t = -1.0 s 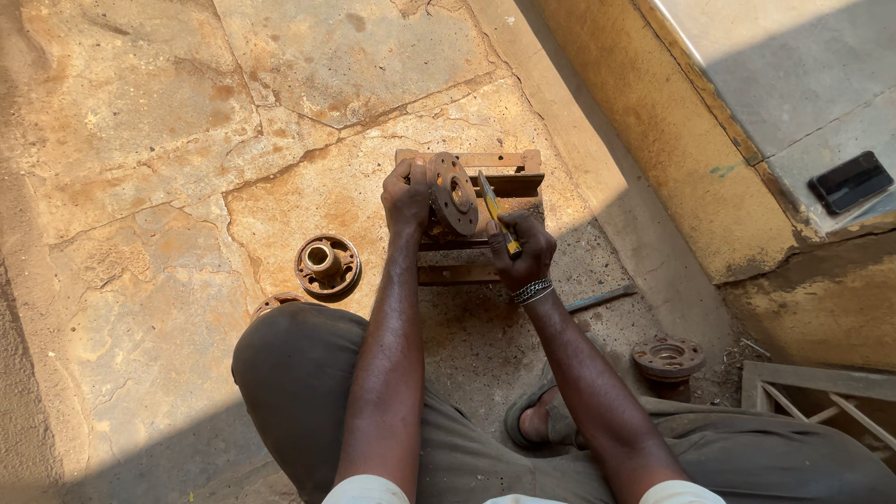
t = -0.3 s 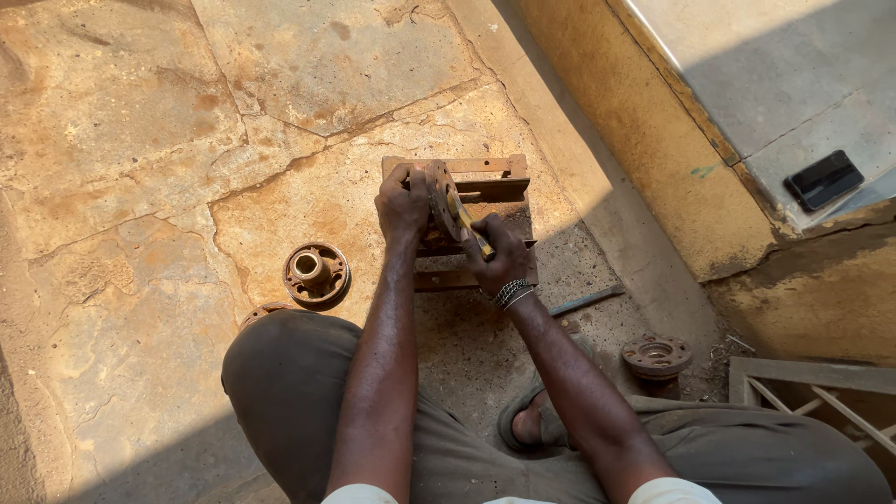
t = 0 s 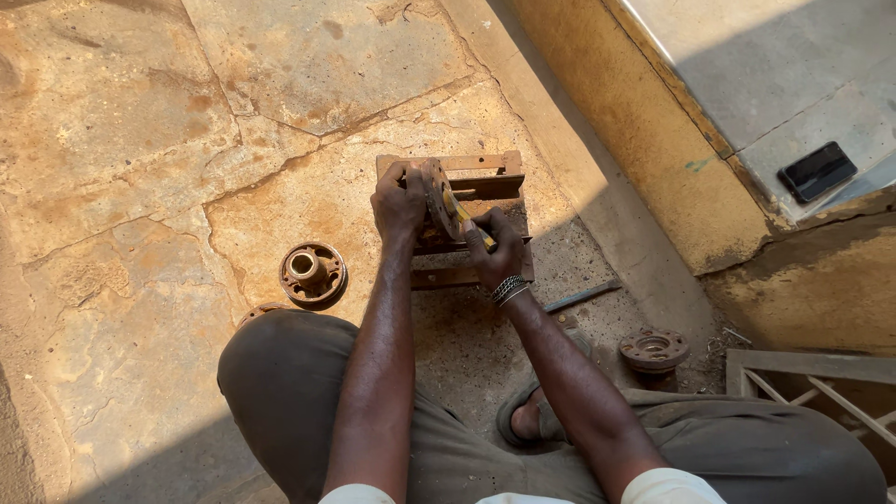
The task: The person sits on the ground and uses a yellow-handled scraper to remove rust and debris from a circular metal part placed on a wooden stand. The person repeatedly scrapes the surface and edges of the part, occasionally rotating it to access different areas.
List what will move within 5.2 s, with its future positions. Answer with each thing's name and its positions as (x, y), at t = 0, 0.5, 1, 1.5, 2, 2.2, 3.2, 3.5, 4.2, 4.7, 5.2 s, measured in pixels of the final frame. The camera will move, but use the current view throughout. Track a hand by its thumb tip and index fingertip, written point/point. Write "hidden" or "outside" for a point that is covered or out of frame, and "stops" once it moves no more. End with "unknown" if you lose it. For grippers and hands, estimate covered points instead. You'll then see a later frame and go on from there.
yellow-handled scraper: (466, 220) (467, 225) (477, 217) (482, 217) (509, 211) (506, 206) (473, 215) (470, 205) (469, 226) (468, 220) (468, 208)
left hand: (410, 160)/(419, 174) (417, 163)/(423, 173) (437, 177)/(407, 163) (419, 184)/(404, 171) (395, 173)/(410, 192) (382, 181)/(399, 199) (388, 180)/(404, 191) (392, 178)/(408, 188) (397, 177)/(411, 191) (398, 178)/(412, 191) (384, 186)/(399, 194)
right hand: (474, 220)/(482, 225) (473, 225)/(480, 224) (479, 215)/(484, 218) (506, 212)/(493, 215) (516, 209)/(510, 203) (511, 222)/(508, 205) (470, 233)/(477, 226) (468, 231)/(475, 223) (469, 229)/(475, 228) (471, 224)/(481, 220) (467, 226)/(473, 225)

